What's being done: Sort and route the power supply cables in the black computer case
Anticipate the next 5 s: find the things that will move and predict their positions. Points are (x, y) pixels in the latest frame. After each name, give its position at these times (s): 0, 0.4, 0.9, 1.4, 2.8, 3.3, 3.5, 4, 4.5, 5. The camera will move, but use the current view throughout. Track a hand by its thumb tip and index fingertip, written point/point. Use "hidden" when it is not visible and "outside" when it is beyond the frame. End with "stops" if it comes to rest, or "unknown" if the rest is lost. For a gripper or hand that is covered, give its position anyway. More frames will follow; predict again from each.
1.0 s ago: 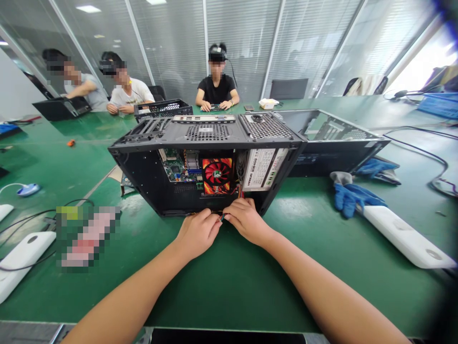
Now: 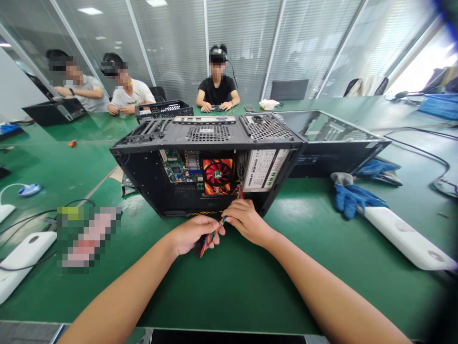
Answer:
left hand: (222, 223)/(223, 234) (223, 225)/(220, 233) (222, 227)/(219, 235) (219, 227)/(215, 237) (217, 224)/(212, 224) (217, 224)/(211, 225) (217, 225)/(212, 226) (218, 223)/(213, 224) (218, 223)/(215, 223) (214, 220)/(215, 229)

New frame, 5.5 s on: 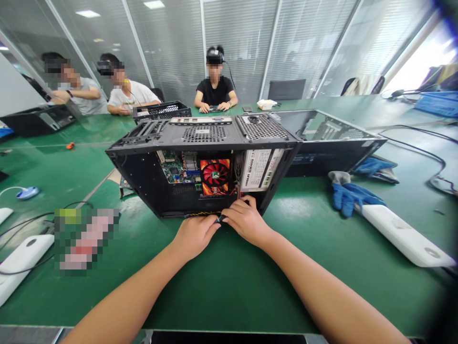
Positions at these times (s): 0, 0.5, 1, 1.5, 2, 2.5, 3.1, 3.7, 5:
left hand: (217, 225)/(216, 224) (218, 222)/(215, 223) (220, 217)/(221, 233) (220, 221)/(215, 232) (218, 215)/(221, 228) (219, 215)/(223, 228) (223, 220)/(229, 232) (226, 224)/(224, 235) (220, 225)/(220, 231)
right hand: (224, 217)/(222, 215) (224, 216)/(223, 217) (223, 218)/(220, 217) (223, 217)/(220, 216) (226, 214)/(222, 207) (226, 206)/(230, 216) (227, 214)/(223, 215) (224, 213)/(226, 219) (219, 216)/(221, 221)

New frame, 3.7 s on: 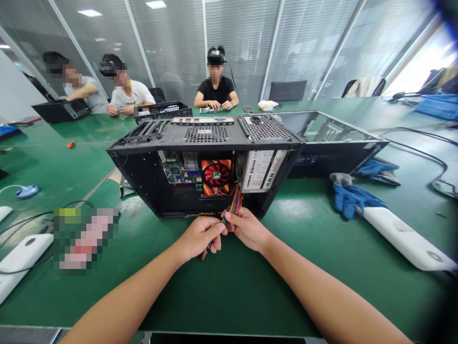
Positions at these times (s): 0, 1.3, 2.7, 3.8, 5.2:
multicolored power cable bundle with black connector: (223, 223) (221, 220) (223, 226) (223, 230) (226, 233)
left hand: (227, 225)/(225, 236) (221, 226)/(220, 232) (229, 226)/(228, 236) (229, 220)/(229, 231) (235, 219)/(236, 228)
right hand: (225, 214)/(227, 220) (220, 217)/(222, 222) (226, 211)/(223, 209) (226, 209)/(227, 215) (228, 207)/(229, 216)

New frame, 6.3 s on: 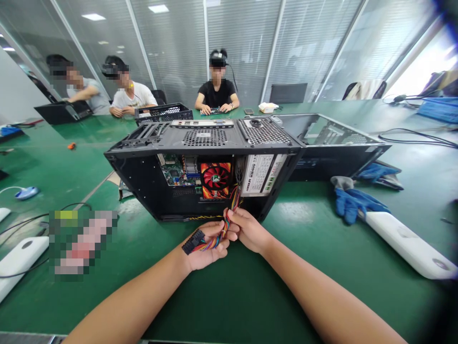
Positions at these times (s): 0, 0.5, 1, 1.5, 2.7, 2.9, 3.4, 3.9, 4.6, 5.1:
left hand: (225, 224)/(232, 230) (229, 221)/(229, 230) (232, 223)/(228, 229) (232, 223)/(228, 231) (228, 226)/(221, 234) (229, 227)/(223, 235) (227, 227)/(221, 235) (227, 226)/(221, 235) (229, 220)/(227, 232) (228, 222)/(233, 232)

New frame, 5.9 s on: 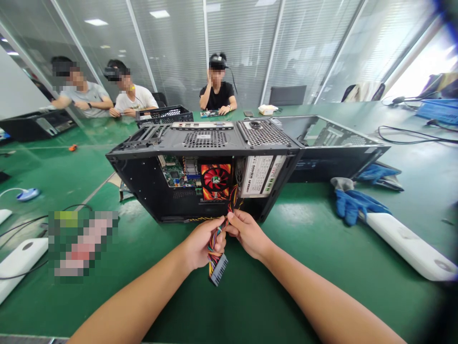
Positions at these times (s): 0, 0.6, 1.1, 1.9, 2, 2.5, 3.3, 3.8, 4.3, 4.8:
left hand: (224, 216)/(222, 235) (227, 217)/(228, 230) (231, 217)/(230, 233) (232, 219)/(229, 233) (230, 218)/(230, 234) (227, 219)/(231, 227) (230, 220)/(232, 230) (234, 221)/(230, 232) (231, 220)/(229, 231) (234, 224)/(230, 235)

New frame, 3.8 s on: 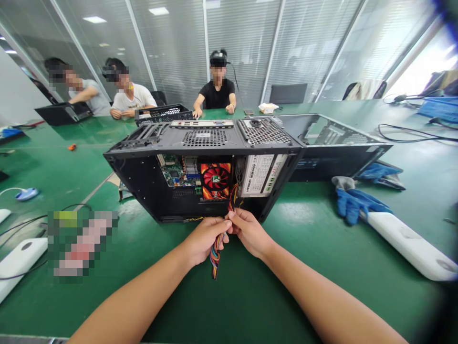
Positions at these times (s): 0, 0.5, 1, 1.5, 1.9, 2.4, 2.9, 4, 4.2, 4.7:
left hand: (234, 220)/(230, 232) (231, 220)/(229, 231) (233, 224)/(230, 235) (230, 216)/(228, 231) (232, 218)/(230, 231) (231, 217)/(233, 231) (233, 219)/(231, 231) (234, 218)/(234, 228) (233, 220)/(229, 228) (228, 210)/(224, 225)

